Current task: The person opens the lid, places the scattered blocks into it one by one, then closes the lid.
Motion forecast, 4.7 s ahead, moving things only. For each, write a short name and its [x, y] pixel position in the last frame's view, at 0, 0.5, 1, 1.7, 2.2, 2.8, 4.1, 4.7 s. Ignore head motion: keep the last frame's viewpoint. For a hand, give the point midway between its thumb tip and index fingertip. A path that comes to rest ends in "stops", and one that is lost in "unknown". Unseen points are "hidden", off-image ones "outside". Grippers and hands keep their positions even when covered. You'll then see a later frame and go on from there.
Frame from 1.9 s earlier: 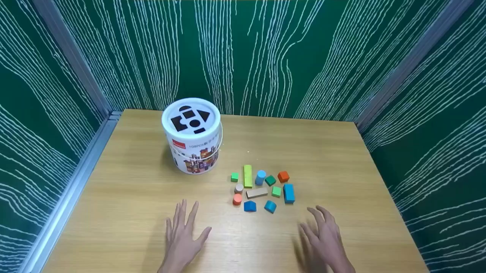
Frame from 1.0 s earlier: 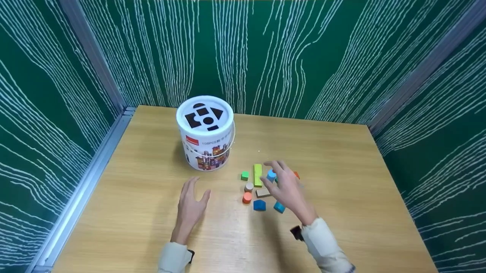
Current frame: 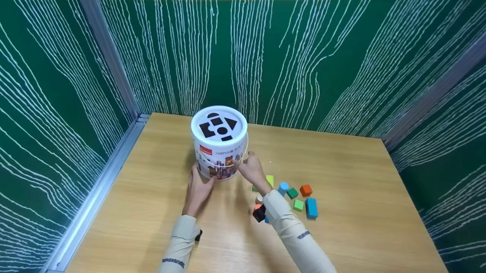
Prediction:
white toy bucket with handle: [219, 151] [220, 151] [217, 151] [215, 151] [214, 155] [214, 170] [208, 213] [209, 219]
left hand: [216, 167] [216, 165] [216, 161] [219, 159] [220, 157] [218, 171] [208, 212] [202, 220]
right hand: [251, 154] [253, 145] [247, 121] [230, 107] [226, 106] [224, 116] [217, 158] [216, 167]

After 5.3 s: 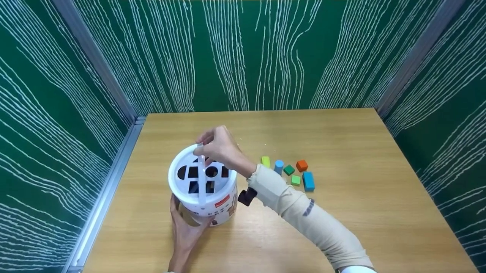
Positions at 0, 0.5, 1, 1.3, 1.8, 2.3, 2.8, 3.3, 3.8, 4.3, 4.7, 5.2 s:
left hand: [203, 201] [204, 201] [202, 200] [201, 198] [193, 195] [190, 189] [190, 187] [191, 187] [193, 189] [191, 188] [191, 187] [189, 184]
right hand: [206, 148] [209, 146] [216, 147] [225, 148] [243, 152] [252, 165] [249, 177] [242, 173] [239, 178] [238, 175] [236, 180] [235, 181]

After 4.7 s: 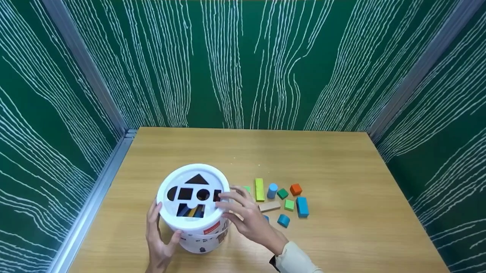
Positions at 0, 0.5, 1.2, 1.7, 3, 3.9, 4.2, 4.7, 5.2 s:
white shape-sorter lid: [193, 196] [193, 195] [193, 188] [208, 165] [307, 202] [338, 219] [344, 223] stops
left hand: [181, 213] [178, 210] [177, 210] [189, 218] stops
right hand: [229, 208] [228, 209] [226, 196] [245, 169] [343, 213] [366, 241] [375, 248] [376, 249] [372, 249]

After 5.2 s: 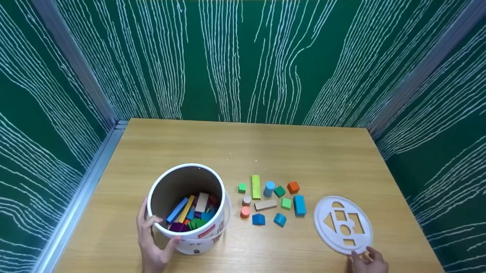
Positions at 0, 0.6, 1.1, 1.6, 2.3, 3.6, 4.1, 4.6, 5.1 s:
right hand: [370, 249] [346, 235] [329, 227] [314, 220] [295, 215] [285, 218] [287, 220] [287, 217] [284, 213]

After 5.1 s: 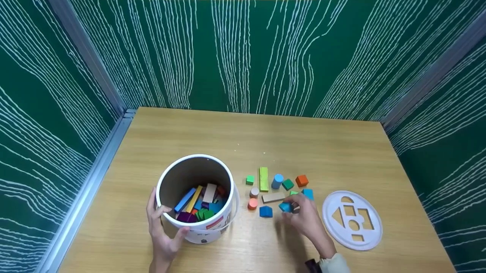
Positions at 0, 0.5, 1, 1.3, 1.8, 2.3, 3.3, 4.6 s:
small teal wooden block: [286, 207] [279, 198] [272, 192] [265, 186] [252, 181] [237, 180] [223, 186] [220, 200]
right hand: [292, 206] [287, 198] [279, 192] [272, 188] [260, 184] [243, 181] [225, 187] [239, 190]

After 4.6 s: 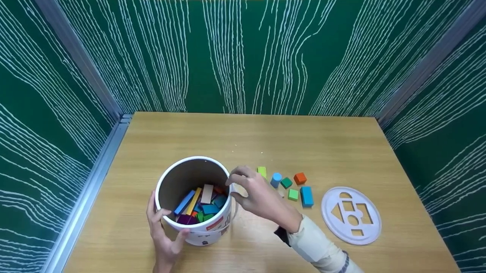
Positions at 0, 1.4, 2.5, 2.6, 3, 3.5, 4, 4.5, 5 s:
blue house-shaped wooden block: [264, 211] [264, 211] [265, 213] [265, 212] [268, 204] [265, 192] [255, 183] [237, 180] [222, 185]
right hand: [238, 190] [269, 200] [272, 211] [272, 210] [275, 203] [271, 192] [262, 183] [244, 180] [228, 184]

